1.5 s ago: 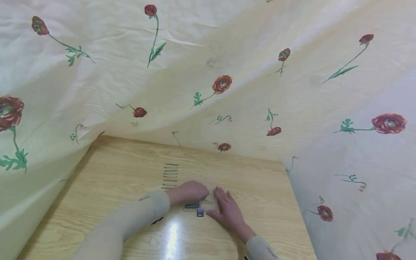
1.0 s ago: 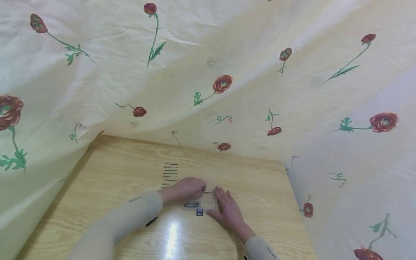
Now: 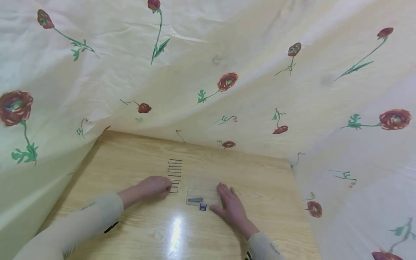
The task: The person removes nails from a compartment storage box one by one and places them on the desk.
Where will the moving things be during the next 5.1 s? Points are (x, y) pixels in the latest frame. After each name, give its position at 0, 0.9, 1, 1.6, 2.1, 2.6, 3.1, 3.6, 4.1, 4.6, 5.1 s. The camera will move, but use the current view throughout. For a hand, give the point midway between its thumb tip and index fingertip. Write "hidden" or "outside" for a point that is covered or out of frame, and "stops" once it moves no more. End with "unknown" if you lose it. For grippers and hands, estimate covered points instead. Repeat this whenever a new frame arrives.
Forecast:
left hand: (174, 193) (171, 194) (171, 194) (176, 191) (191, 191) (200, 200) (200, 203) (201, 203) stops

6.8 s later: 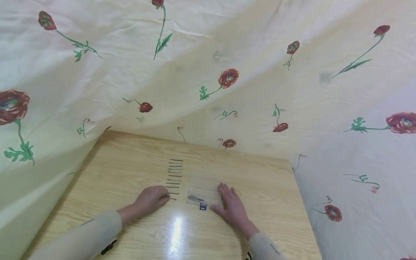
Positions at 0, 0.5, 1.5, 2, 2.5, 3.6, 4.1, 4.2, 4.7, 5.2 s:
dark metal nail: hidden hidden hidden hidden hidden hidden hidden (199, 198) (185, 189) (166, 198)
left hand: (175, 199) (176, 198) (186, 191) (201, 192) (204, 198) (204, 199) (204, 199) (204, 199) (189, 191) (171, 199)

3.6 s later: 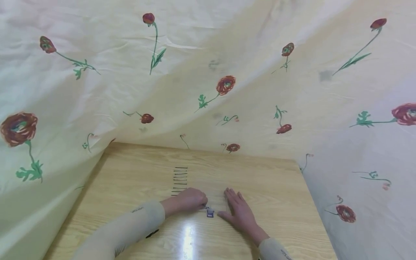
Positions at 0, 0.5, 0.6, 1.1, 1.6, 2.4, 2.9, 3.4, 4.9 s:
dark metal nail: hidden hidden (204, 205) (189, 197) (171, 207) (174, 214) stops
left hand: (210, 207) (210, 206) (209, 206) (194, 199) (176, 208) (179, 216) (180, 215) (181, 214) (208, 200)

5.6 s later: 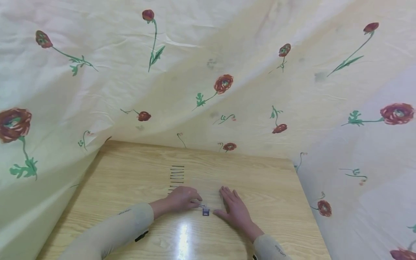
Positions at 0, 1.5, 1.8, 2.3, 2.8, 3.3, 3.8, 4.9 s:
dark metal nail: hidden hidden hidden (203, 203) (199, 192) (187, 193) (174, 209) (171, 218)
left hand: (206, 204) (204, 208) (205, 207) (207, 204) (204, 193) (191, 194) (179, 210) (176, 219)

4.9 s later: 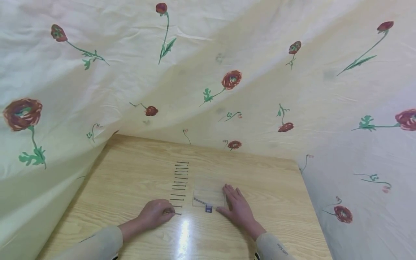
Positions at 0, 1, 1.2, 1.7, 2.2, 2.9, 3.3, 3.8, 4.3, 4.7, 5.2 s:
dark metal nail: hidden hidden hidden hidden hidden hidden hidden hidden hidden (205, 197) (196, 190)
left hand: (181, 214) (198, 198) (204, 197) (210, 202) (210, 203) (209, 204) (209, 205) (209, 204) (209, 202) (211, 198) (202, 191)

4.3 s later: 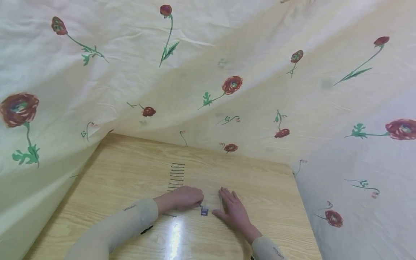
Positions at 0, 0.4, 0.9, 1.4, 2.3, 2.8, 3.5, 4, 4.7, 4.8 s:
dark metal nail: hidden (202, 200) (194, 192) (172, 205) (170, 222) (170, 221) stops
left hand: (206, 205) (208, 201) (199, 194) (178, 207) (174, 223) (176, 220) (194, 200) (205, 200) (204, 206) (204, 206)

